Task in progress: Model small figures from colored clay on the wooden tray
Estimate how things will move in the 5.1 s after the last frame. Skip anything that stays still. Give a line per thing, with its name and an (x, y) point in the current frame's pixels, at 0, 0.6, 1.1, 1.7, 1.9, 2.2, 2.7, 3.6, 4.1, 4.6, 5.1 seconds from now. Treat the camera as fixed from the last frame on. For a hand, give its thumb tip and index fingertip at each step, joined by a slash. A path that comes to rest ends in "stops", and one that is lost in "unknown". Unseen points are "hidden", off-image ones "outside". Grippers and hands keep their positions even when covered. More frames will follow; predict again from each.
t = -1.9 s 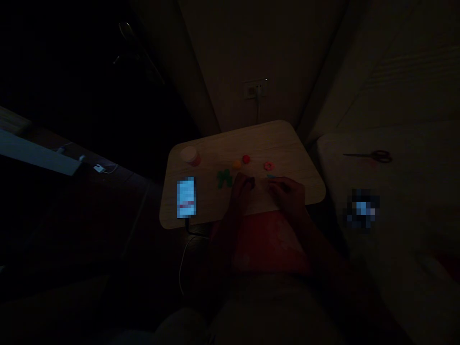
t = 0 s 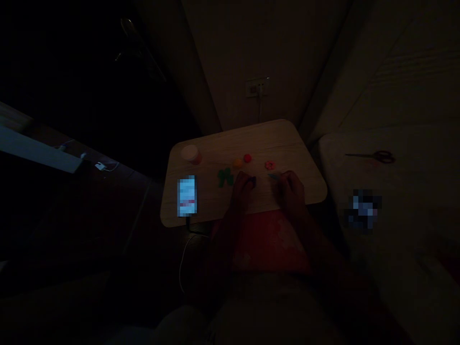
right hand: (282, 177)/(281, 185) (275, 180)/(272, 180) (278, 180)/(274, 188) (269, 183)/(270, 180) (270, 182)/(269, 179) (277, 179)/(270, 177) (273, 182)/(273, 184) (274, 181)/(271, 179) (270, 184)/(272, 183) (277, 180)/(273, 184) (274, 182)/(273, 178)

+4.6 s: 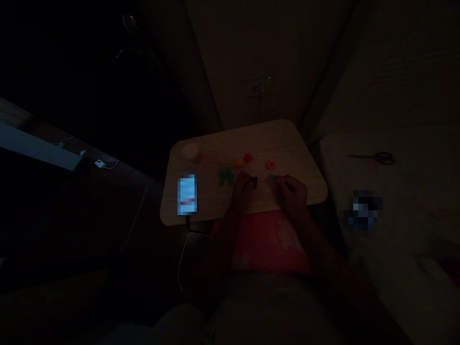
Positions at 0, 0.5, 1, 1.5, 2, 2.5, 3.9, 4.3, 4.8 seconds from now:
dark purple clay figure: (254, 180) (254, 180) (259, 181) (262, 183) (264, 184) (265, 186) (264, 191) (251, 177) (251, 179)
left hand: (254, 179)/(253, 187) (255, 179)/(254, 186) (261, 184)/(261, 183) (264, 185)/(265, 181) (265, 187)/(267, 183) (266, 189)/(266, 191) (268, 192)/(273, 191) (252, 178)/(252, 178) (257, 183)/(255, 181)
right hand: (277, 180)/(273, 184) (274, 182)/(274, 178) (271, 185)/(270, 179) (271, 185)/(270, 182) (269, 186)/(269, 184) (270, 186)/(269, 184) (266, 191)/(264, 191) (271, 184)/(266, 180) (266, 188)/(264, 184)

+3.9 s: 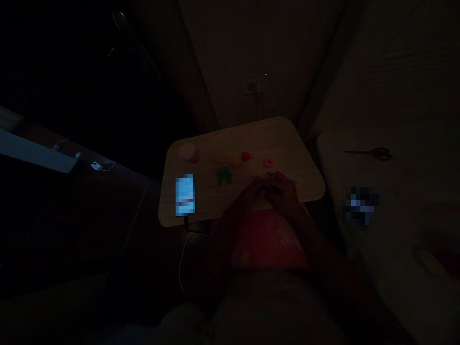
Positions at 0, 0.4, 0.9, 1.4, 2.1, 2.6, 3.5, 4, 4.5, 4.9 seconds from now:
dark purple clay figure: (262, 190) (249, 176) (249, 178) hidden hidden hidden (244, 176) (250, 174) (250, 176) (253, 177)
left hand: (266, 190)/(271, 189) (250, 176)/(250, 176) (255, 182)/(253, 179) (266, 189)/(266, 182) (259, 182)/(258, 183) (257, 188)/(262, 183) (250, 178)/(244, 175) (251, 178)/(249, 171) (251, 179)/(250, 173) (254, 178)/(256, 176)
right hand: (264, 189)/(262, 190) (269, 182)/(264, 178) (264, 186)/(262, 182) (264, 186)/(262, 185) (279, 173)/(276, 183) (268, 182)/(267, 184) (273, 179)/(277, 186) (280, 175)/(275, 174) (273, 178)/(271, 180) (272, 179)/(268, 176)

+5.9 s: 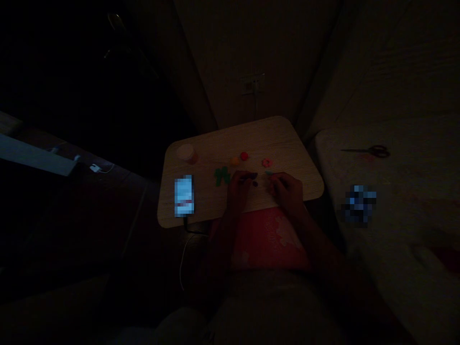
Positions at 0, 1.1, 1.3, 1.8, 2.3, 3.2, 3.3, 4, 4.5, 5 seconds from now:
right hand: (272, 178)/(269, 181) (274, 177)/(268, 178) (273, 177)/(272, 169) (271, 180)/(270, 182) (267, 183)/(274, 185) (272, 178)/(271, 170) (272, 178)/(270, 172) (271, 180)/(271, 186) (273, 178)/(268, 174) (269, 181)/(270, 181)

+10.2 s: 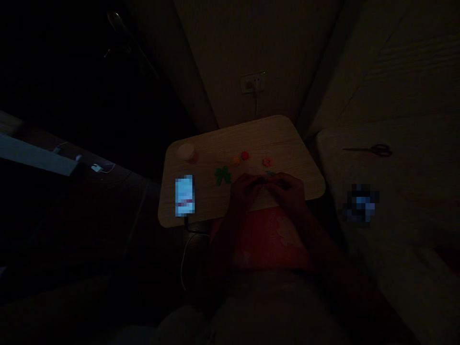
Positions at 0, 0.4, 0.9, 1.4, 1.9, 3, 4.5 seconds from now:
dark purple clay figure: (258, 180) (259, 181) (244, 176) (243, 174) hidden hidden hidden
left hand: (263, 185)/(262, 179) (265, 187)/(265, 180) (244, 175)/(241, 170) (248, 178)/(245, 168) (262, 185)/(259, 182) (263, 184)/(260, 187) (252, 190)/(250, 175)
right hand: (266, 184)/(268, 182) (266, 184)/(267, 184) (266, 181)/(265, 179) (261, 185)/(257, 183) (265, 184)/(263, 177) (264, 186)/(264, 188) (270, 179)/(268, 178)

